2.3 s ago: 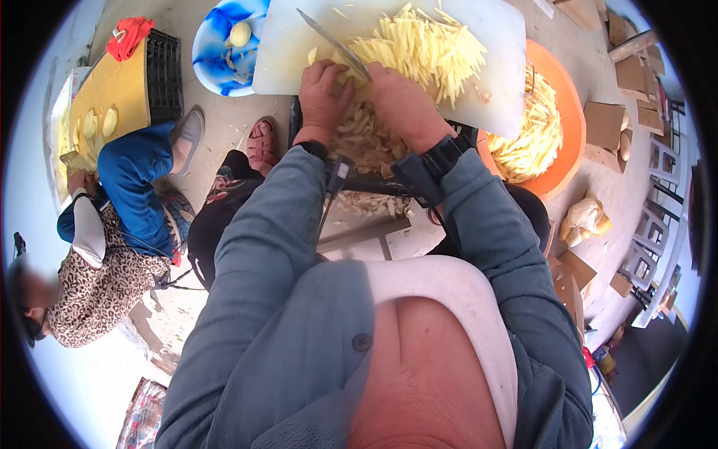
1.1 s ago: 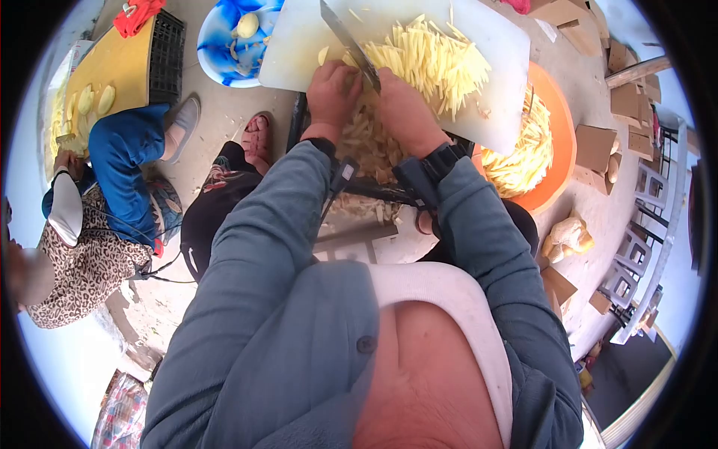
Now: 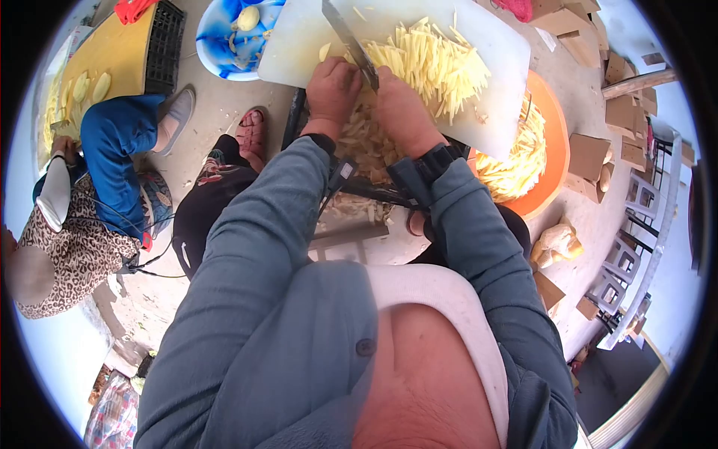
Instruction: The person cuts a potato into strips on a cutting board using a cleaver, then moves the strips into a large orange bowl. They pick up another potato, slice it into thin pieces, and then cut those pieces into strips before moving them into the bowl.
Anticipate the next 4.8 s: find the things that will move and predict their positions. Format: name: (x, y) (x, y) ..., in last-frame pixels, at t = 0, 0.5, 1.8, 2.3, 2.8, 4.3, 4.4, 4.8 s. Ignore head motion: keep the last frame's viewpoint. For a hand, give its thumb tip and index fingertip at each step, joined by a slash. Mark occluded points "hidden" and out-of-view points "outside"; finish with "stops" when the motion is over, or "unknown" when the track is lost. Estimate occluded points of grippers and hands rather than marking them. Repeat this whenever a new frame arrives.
stack of potato slices: (352, 63) (354, 62) (353, 69) (356, 78) stops
left hand: (358, 72)/(353, 69) (358, 70)/(352, 67) (356, 73)/(352, 69) (361, 89)/(355, 74) (360, 92)/(355, 76) (364, 83)/(359, 71) stops

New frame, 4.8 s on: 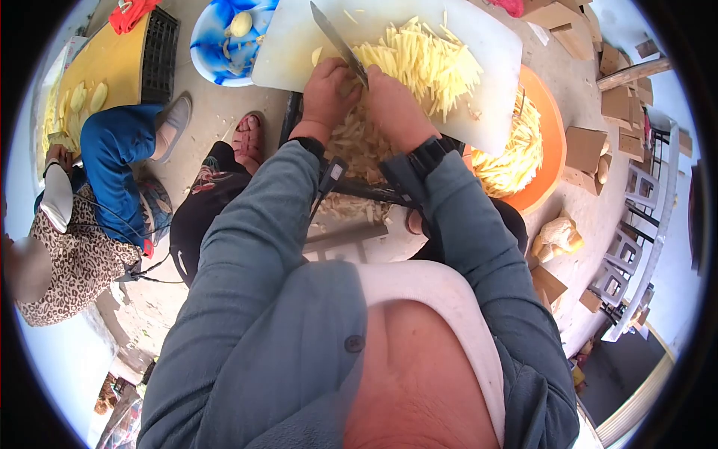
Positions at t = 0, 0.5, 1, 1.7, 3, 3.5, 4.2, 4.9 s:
steel cleaver with wooden handle: (346, 52) (349, 53) (344, 52) (347, 53) (355, 53) (351, 56) (367, 51) (359, 53)

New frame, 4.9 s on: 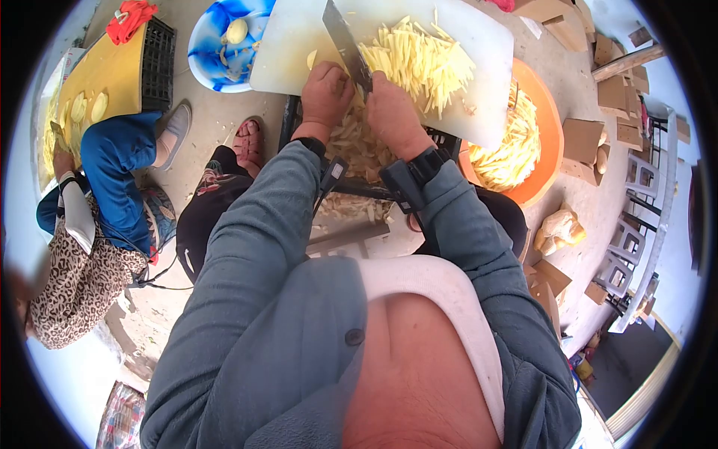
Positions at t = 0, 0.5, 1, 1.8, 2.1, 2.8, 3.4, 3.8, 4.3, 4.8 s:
steel cleaver with wooden handle: (352, 55) (353, 55) (354, 51) (351, 53) (349, 53) (347, 56) (332, 52) (353, 46) (447, 52) (464, 55)
small potato slice: (312, 58) (312, 58) (312, 58) (325, 70) (330, 75) (339, 84) hidden hidden hidden hidden
left hand: (349, 80)/(344, 77) (350, 79)/(345, 78) (351, 79)/(346, 79) (327, 64)/(319, 53) (337, 73)/(332, 69) (337, 80)/(333, 79) (338, 79)/(333, 80) (340, 77)/(335, 77) (412, 51)/(395, 52) (405, 42)/(411, 47)
right hand: (375, 97)/(374, 87) (374, 97)/(374, 87) (369, 88)/(375, 80) (366, 88)/(372, 78) (371, 89)/(371, 82) (369, 96)/(368, 87) (359, 98)/(356, 90) (373, 89)/(375, 79) (444, 85)/(437, 75) (458, 89)/(448, 80)

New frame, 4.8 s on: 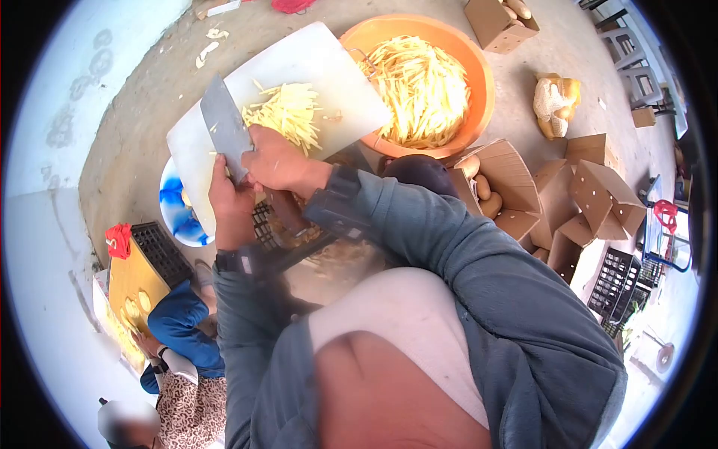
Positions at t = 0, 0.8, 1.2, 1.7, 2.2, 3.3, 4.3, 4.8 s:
steel cleaver with wooden handle: (231, 137) (251, 124) (246, 145) (250, 142) (283, 111) (340, 83) (280, 128) (275, 127)
large pile of potato strips: (285, 113) (285, 113) (285, 113) (285, 116) (285, 119) (284, 119) (272, 117) (267, 112)
left hand: (221, 156)/(232, 149) (224, 136)/(237, 132) (204, 131)/(241, 116) (231, 125)/(246, 115) (234, 140)/(236, 140) (261, 147)/(229, 158) (265, 127)/(233, 133) (256, 123)/(230, 126)
right hand: (245, 161)/(248, 154) (265, 141)/(259, 135) (263, 159)/(257, 151) (270, 154)/(263, 145) (302, 124)/(296, 114) (351, 92)/(355, 92) (289, 139)/(294, 138) (284, 138)/(288, 136)

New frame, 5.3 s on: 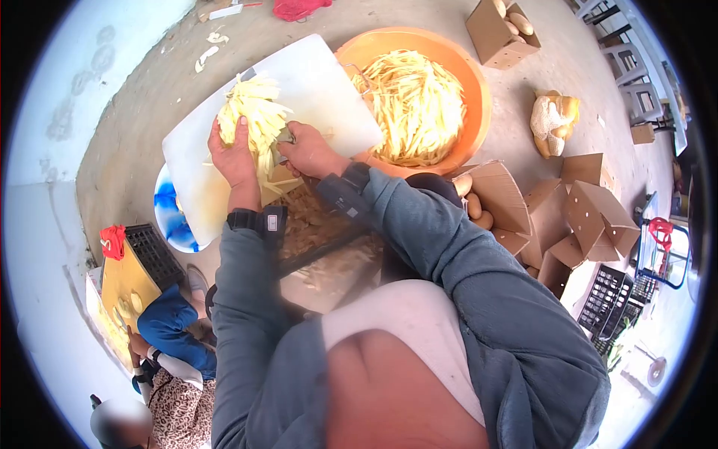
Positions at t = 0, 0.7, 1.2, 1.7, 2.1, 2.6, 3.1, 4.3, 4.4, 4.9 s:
steel cleaver with wooden handle: (269, 129) (450, 78) (449, 97) (354, 93) (284, 118) (242, 152) (250, 112) (270, 134) stops
large pile of potato strips: (254, 113) (425, 62) (407, 90) stops
left hand: (244, 118)/(221, 118) (421, 62)/(391, 45) (359, 121)/(356, 118) (241, 178)/(228, 172) (258, 172)/(228, 168) (244, 172)/(222, 172) (224, 165)/(207, 164) (230, 167)/(217, 161) (226, 164)/(216, 159) (206, 163)/(192, 159)
right hand: (278, 146)/(278, 142) (452, 92)/(450, 88) (456, 114)/(455, 111) (377, 119)/(370, 110) (304, 141)/(304, 132) (281, 142)/(270, 141) (289, 116)/(276, 111) (302, 136)/(293, 127) stops

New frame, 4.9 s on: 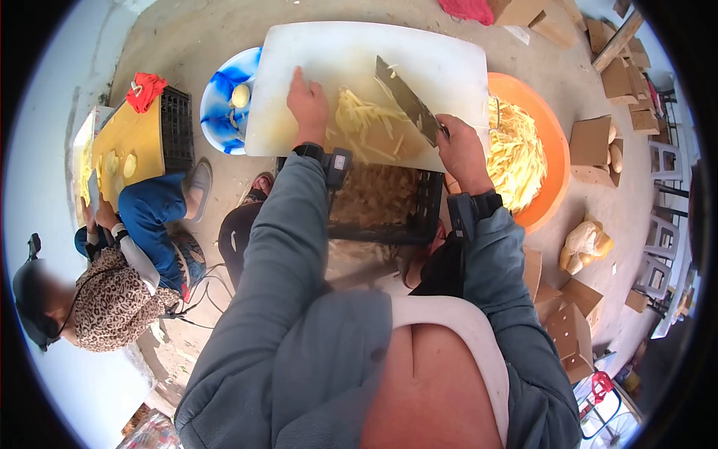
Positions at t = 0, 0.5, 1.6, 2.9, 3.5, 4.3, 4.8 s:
steel cleaver with wooden handle: (412, 106) (405, 120) (399, 136) (436, 119) (540, 177) (540, 203) (530, 202)
small bunch of potato strips: (363, 118) (372, 127) (360, 120) (432, 91) (525, 172) hidden hidden
left hand: (315, 80)/(301, 66) (349, 112)/(344, 94) (348, 107)/(348, 93) (307, 84)/(320, 66) (306, 137)/(312, 124) (317, 146)/(324, 137) (327, 150)/(331, 143)
right hand: (440, 130)/(436, 118) (430, 146)/(427, 133) (407, 165)/(405, 158) (439, 151)/(435, 142) (533, 206)/(536, 193) (529, 228)/(537, 213) (519, 233)/(525, 215)

